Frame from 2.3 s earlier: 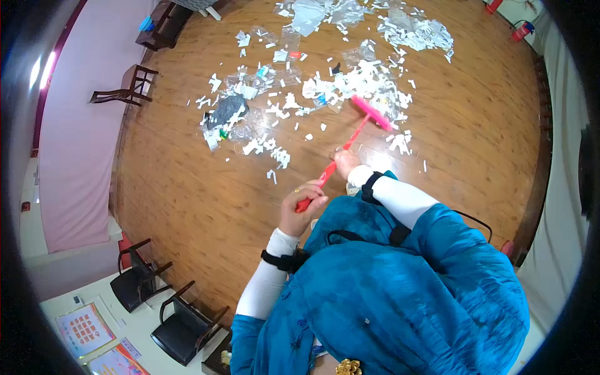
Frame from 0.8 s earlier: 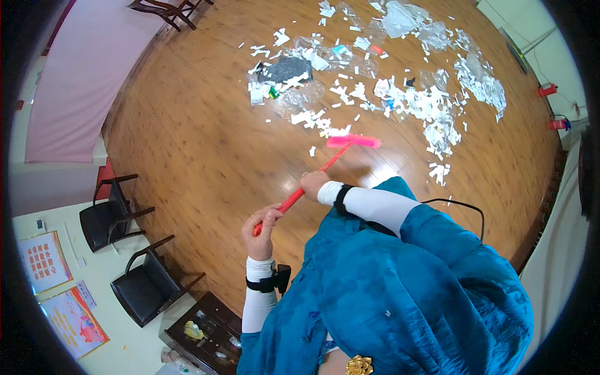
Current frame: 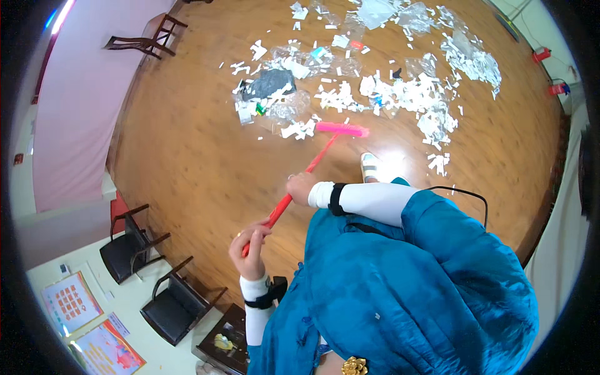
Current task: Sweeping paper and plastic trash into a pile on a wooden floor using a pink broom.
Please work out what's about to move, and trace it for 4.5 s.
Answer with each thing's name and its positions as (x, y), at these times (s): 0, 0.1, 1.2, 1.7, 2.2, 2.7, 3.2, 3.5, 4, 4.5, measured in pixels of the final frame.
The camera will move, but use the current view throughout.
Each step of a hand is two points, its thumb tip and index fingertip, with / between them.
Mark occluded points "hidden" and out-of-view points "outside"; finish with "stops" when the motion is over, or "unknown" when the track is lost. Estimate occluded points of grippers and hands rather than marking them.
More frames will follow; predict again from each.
pink broom with red handle: (316, 161) (315, 160) (399, 99) (401, 105) (352, 123) (361, 117) (361, 109) (291, 131) (235, 139) (232, 136)
left hand: (254, 227)/(263, 237) (258, 227)/(267, 237) (371, 135)/(372, 141) (371, 133)/(371, 138) (331, 161)/(333, 167) (323, 166)/(327, 173) (324, 150)/(326, 154) (239, 177)/(241, 185) (212, 161)/(206, 174) (216, 148)/(206, 162)
right hand: (292, 194)/(295, 192) (292, 194)/(295, 192) (372, 126)/(372, 125) (374, 127)/(373, 125) (329, 155)/(330, 153) (339, 149)/(341, 148) (344, 136)/(345, 135) (283, 168)/(283, 164) (238, 170)/(240, 167) (241, 165)/(244, 163)

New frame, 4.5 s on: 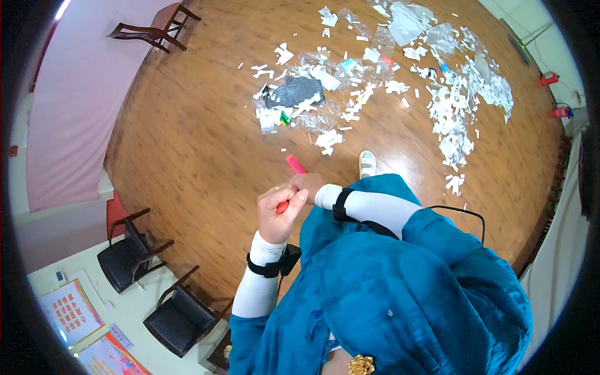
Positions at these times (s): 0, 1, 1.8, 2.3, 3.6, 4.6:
pink broom with red handle: (297, 168) (379, 109) (401, 114) (399, 102) (224, 136) (242, 135)
left hand: (304, 194)/(288, 210) (341, 132)/(336, 152) (391, 121)/(380, 136) (375, 122)/(367, 138) (228, 156)/(218, 166) (203, 176)/(196, 191)
right hand: (293, 194)/(295, 191) (342, 139)/(343, 139) (362, 138)/(361, 137) (365, 128)/(364, 127) (235, 159)/(236, 156) (242, 168)/(244, 164)

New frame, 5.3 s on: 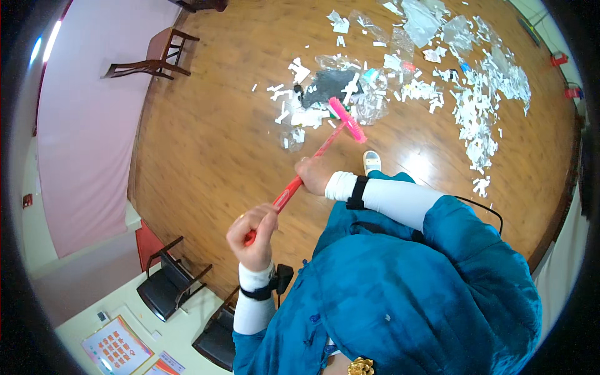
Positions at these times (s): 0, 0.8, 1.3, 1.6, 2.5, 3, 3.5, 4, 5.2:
pink broom with red handle: (321, 151) (337, 123) (360, 114) (365, 123) (370, 114) (248, 154) (232, 153) (206, 163) (243, 120)
left hand: (270, 214)/(267, 233) (315, 168)/(301, 185) (308, 156)/(306, 178) (317, 156)/(314, 176) (311, 143)/(312, 161) (245, 205)/(235, 214) (197, 193)/(191, 207) (229, 169)/(221, 177) (225, 141)/(210, 154)
right hand: (301, 180)/(304, 175) (316, 155)/(317, 151) (333, 145)/(335, 143) (336, 154)/(338, 150) (343, 137)/(343, 137) (255, 186)/(255, 181) (241, 178)/(240, 173) (227, 177)/(227, 176) (238, 151)/(242, 151)

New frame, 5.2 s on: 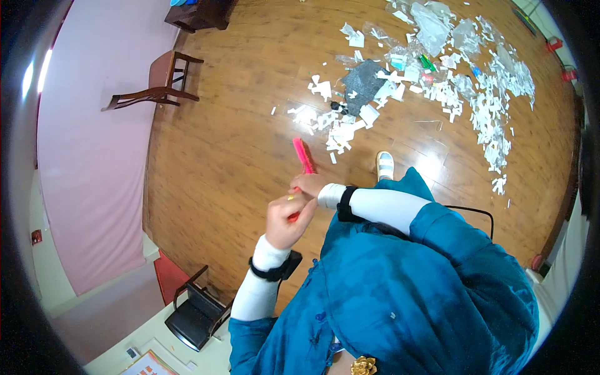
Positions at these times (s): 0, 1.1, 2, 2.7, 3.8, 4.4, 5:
pink broom with red handle: (307, 167) (367, 129) (396, 127) (413, 130) (304, 124) (243, 122) (252, 124)
left hand: (311, 203)/(295, 219) (323, 170)/(317, 197) (374, 156)/(362, 174) (383, 154)/(377, 170) (269, 170)/(264, 184) (261, 149)/(249, 156) (242, 152)/(234, 163)
right hand: (294, 194)/(298, 193) (333, 159)/(335, 158) (365, 152)/(367, 150) (382, 152)/(383, 151) (294, 156)/(296, 154) (255, 141)/(257, 136) (258, 153)/(259, 152)

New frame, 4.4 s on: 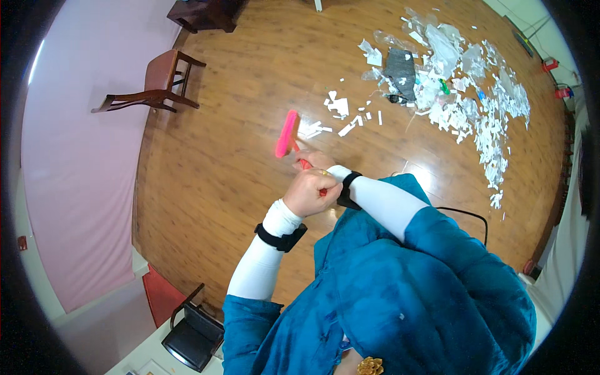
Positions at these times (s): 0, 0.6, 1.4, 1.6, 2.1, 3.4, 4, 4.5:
pink broom with red handle: (295, 147) (313, 153) (396, 110) (402, 93) (392, 75) (436, 74) (442, 108) (454, 99)
left hand: (339, 188)/(323, 195) (328, 194)/(319, 208) (398, 128)/(386, 144) (416, 117)/(397, 130) (414, 79)/(398, 84) (433, 64)/(428, 74) (439, 98)/(429, 107) (457, 101)/(448, 109)
right hand: (297, 167)/(297, 161) (304, 182)/(305, 181) (357, 141)/(359, 144) (358, 129)/(363, 126) (350, 102)/(352, 100) (394, 89)/(396, 87) (398, 124)/(396, 119) (412, 116)/(411, 112)

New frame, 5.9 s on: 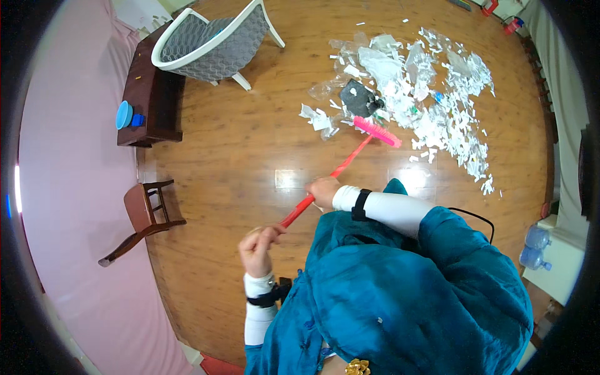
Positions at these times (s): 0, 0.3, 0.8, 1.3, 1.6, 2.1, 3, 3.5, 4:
pink broom with red handle: (338, 172) (278, 161) (283, 129) (322, 68) (342, 50) (380, 48) (388, 71) (403, 82) (341, 88)
left hand: (267, 231)/(272, 244) (213, 199)/(218, 217) (192, 157)/(193, 177) (301, 50)/(293, 64) (324, 21)/(316, 32) (331, 26)/(327, 34) (346, 63)/(336, 73) (367, 77)/(361, 83) (353, 104)/(337, 116)
right hand: (314, 199)/(311, 196) (263, 189)/(260, 186) (264, 159)/(261, 155) (289, 88)/(288, 85) (305, 72)/(305, 69) (348, 68)/(347, 66) (356, 100)/(355, 94) (373, 103)/(372, 99) (317, 124)/(315, 118)

